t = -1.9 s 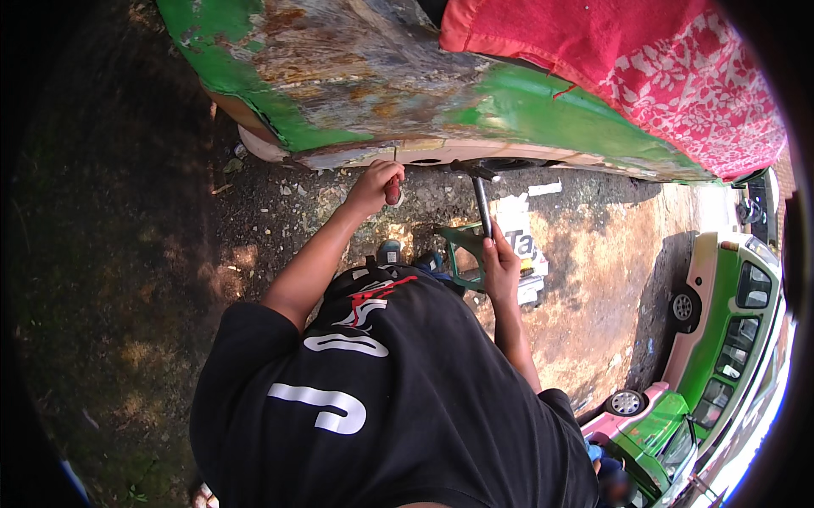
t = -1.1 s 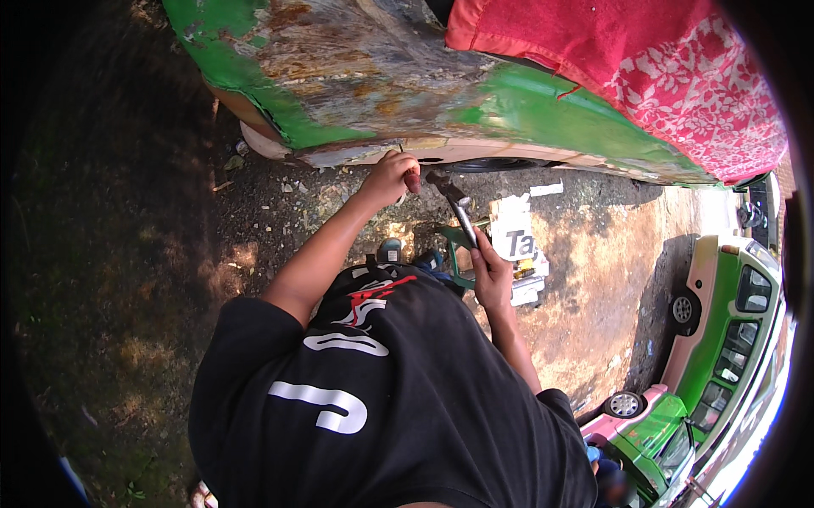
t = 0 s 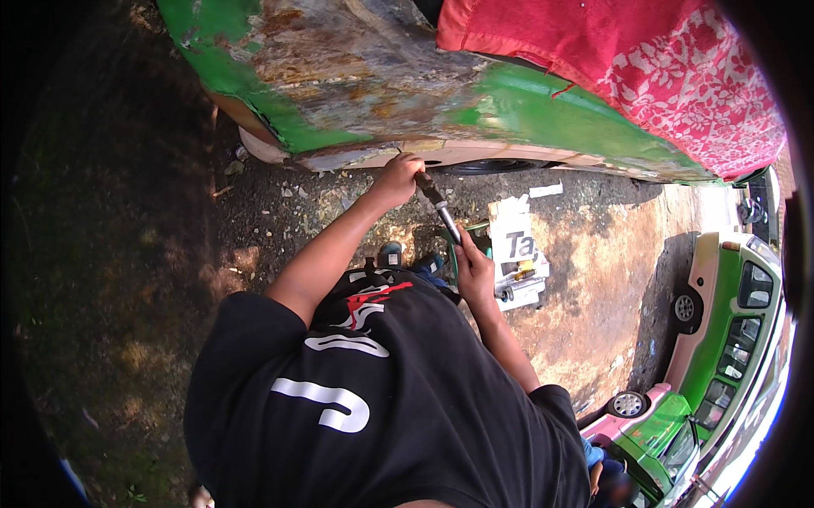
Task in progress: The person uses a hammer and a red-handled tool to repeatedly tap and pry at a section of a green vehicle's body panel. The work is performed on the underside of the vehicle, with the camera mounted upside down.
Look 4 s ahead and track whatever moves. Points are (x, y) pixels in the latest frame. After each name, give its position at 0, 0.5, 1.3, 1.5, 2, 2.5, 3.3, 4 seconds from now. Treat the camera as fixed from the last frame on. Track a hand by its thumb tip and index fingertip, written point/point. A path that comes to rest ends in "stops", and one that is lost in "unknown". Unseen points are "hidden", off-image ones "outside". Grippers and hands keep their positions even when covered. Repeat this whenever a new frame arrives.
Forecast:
red-handled screwdriver: (416, 173) (417, 168) (419, 190) (413, 193) (410, 185) (405, 161) (369, 152) (372, 155)
metal hammer: (443, 212) (450, 210) (486, 219) (490, 219) (485, 217) (476, 209) (480, 194) (478, 195)
left hand: (418, 175)/(419, 172) (416, 170)/(418, 171) (417, 187)/(419, 183) (410, 188)/(411, 184) (408, 183)/(408, 178) (405, 167)/(407, 165) (387, 158)/(380, 157) (388, 161)/(383, 159)
right hand: (458, 254)/(461, 233) (463, 248)/(467, 228) (484, 255)/(487, 236) (488, 254)/(491, 236) (485, 253)/(489, 234) (479, 247)/(484, 228) (483, 236)/(486, 219) (481, 236)/(483, 220)

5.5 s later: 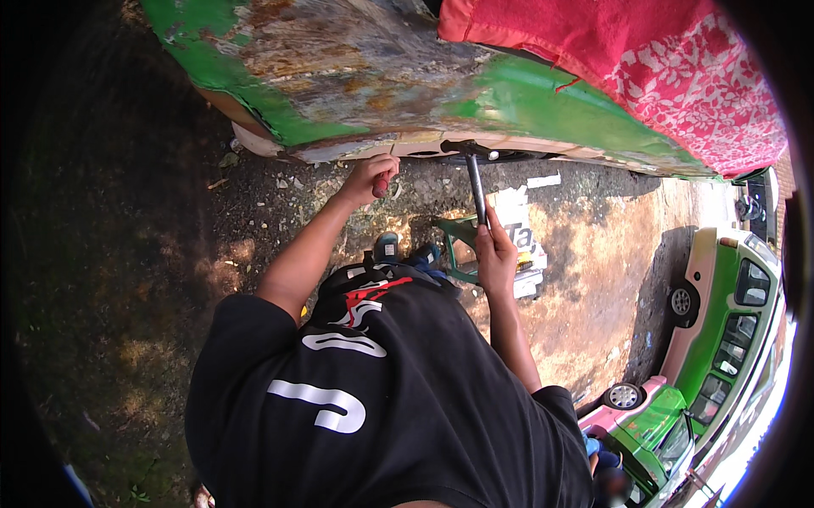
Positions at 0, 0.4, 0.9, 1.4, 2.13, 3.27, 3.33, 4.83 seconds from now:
red-handled screwdriver: (382, 182) (390, 182) (397, 182) (405, 181) (405, 190) (402, 184) (404, 186) (410, 153)
metal hammer: (476, 185) (478, 189) (478, 184) (473, 202) (457, 222) (442, 227) (444, 229) (459, 189)
left hand: (391, 178)/(385, 175) (391, 181)/(388, 176) (400, 183)/(395, 177) (417, 179)/(405, 177) (421, 183)/(405, 183) (417, 176)/(403, 181) (419, 177)/(404, 182) (424, 152)/(415, 155)
right hand: (481, 230)/(485, 208) (482, 234)/(486, 213) (488, 227)/(490, 205) (492, 232)/(490, 217) (478, 246)/(479, 239) (469, 247)/(472, 238) (469, 250)/(472, 241) (476, 217)/(479, 207)

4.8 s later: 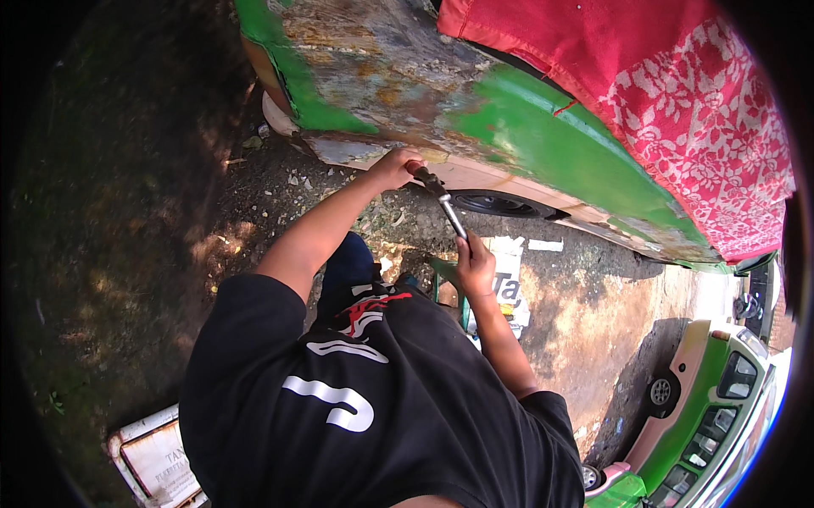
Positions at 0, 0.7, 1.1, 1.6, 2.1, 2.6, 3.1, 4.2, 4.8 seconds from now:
red-handled screwdriver: (412, 166) (403, 193) (406, 192) (414, 179) (423, 179) (419, 199) (415, 191) (417, 189) (420, 180)
metal hammer: (449, 210) (472, 221) (470, 222) (449, 228) (458, 217) (483, 228) (477, 228) (475, 250) (455, 221)
left hand: (425, 168)/(416, 170) (420, 188)/(404, 189) (420, 186)/(407, 188) (423, 179)/(416, 179) (429, 177)/(420, 180) (431, 192)/(417, 194) (426, 185)/(413, 186) (428, 182)/(414, 185) (427, 174)/(418, 177)
right hand: (459, 240)/(465, 232) (472, 251)/(472, 257) (472, 253)/(472, 254) (458, 259)/(459, 254) (465, 252)/(467, 252) (480, 259)/(478, 264) (477, 259)/(477, 266) (467, 265)/(468, 260) (462, 251)/(465, 253)

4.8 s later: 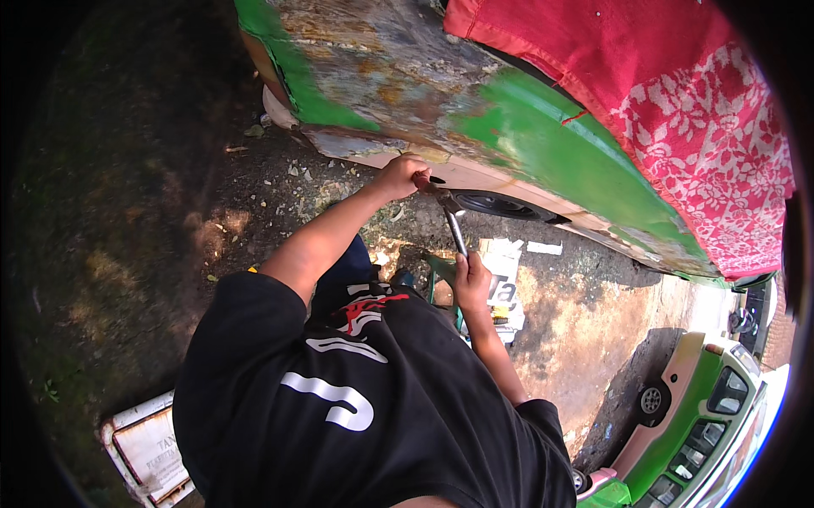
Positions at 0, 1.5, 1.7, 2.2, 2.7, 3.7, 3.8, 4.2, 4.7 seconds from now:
red-handled screwdriver: (421, 180) (417, 187) (421, 168) (420, 156) (410, 197) (413, 171) (421, 166) (416, 159) (404, 202)
metal hammer: (454, 225) (484, 220) (479, 209) (475, 209) (481, 218) (464, 224) (441, 212) (446, 200) (487, 214)
left hand: (429, 174)/(419, 177) (430, 180)/(419, 183) (431, 166)/(425, 167) (428, 152)/(420, 160) (426, 189)/(411, 190) (427, 165)/(415, 170) (430, 163)/(419, 168) (430, 158)/(419, 164) (419, 194)/(403, 195)
right hand: (459, 256)/(462, 257) (482, 253)/(476, 260) (480, 247)/(475, 245) (467, 239)/(466, 237) (479, 251)/(473, 256) (458, 249)/(460, 242) (450, 246)/(454, 240) (456, 235)/(459, 235) (483, 248)/(476, 254)

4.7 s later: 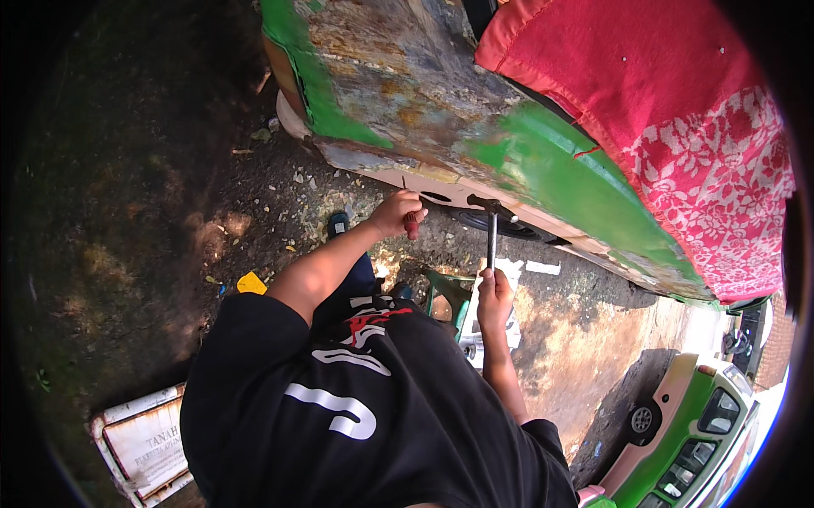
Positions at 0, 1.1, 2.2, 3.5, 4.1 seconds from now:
red-handled screwdriver: (411, 220) (407, 207) (417, 210) (418, 194) (410, 210)
metal hammer: (492, 236) (442, 265) (467, 253) (476, 248) (477, 245)
left hand: (425, 213)/(410, 213) (427, 198)/(411, 201) (434, 200)/(418, 204) (433, 186)/(418, 190) (427, 199)/(411, 202)
right hand: (486, 269)/(479, 275) (451, 285)/(456, 279) (465, 281)/(466, 282) (469, 276)/(467, 274) (476, 275)/(470, 283)

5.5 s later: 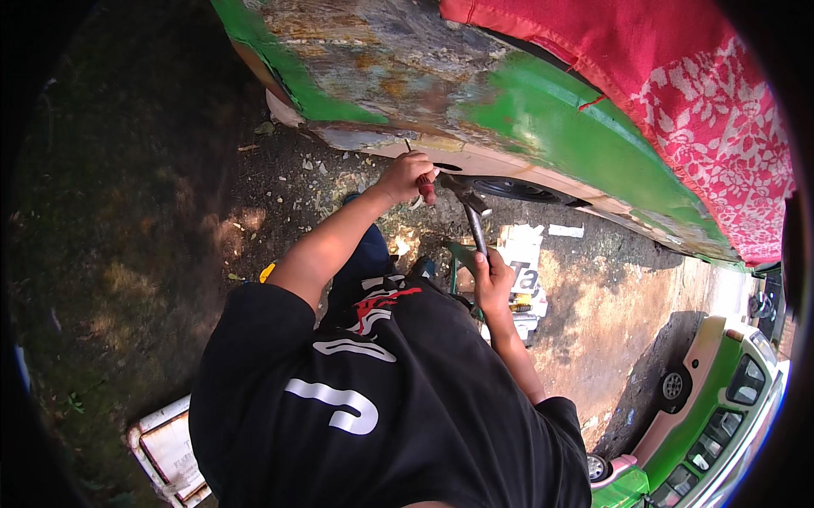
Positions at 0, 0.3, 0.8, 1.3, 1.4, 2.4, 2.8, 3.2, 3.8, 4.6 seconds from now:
red-handled screwdriver: (424, 183) (436, 190) (438, 194) (445, 197) (443, 199) (447, 194) (445, 196) stops
metal hammer: (474, 224) (493, 224) (496, 244) (488, 264) (472, 269) (463, 259) (459, 257) (463, 265) (460, 272) (451, 264)
left hand: (439, 176)/(426, 179) (443, 187)/(433, 186) (433, 194)/(431, 193) (437, 199)/(434, 196) (434, 199)/(432, 197) (440, 197)/(436, 193) (437, 197)/(434, 193) stops
right hand: (477, 251)/(478, 255) (491, 256)/(489, 255) (490, 274)/(484, 276) (475, 290)/(461, 296) (459, 292)/(444, 289) (441, 275)/(438, 261) (447, 276)/(441, 265) (448, 281)/(443, 269) (446, 287)/(442, 275) (437, 281)/(432, 269)

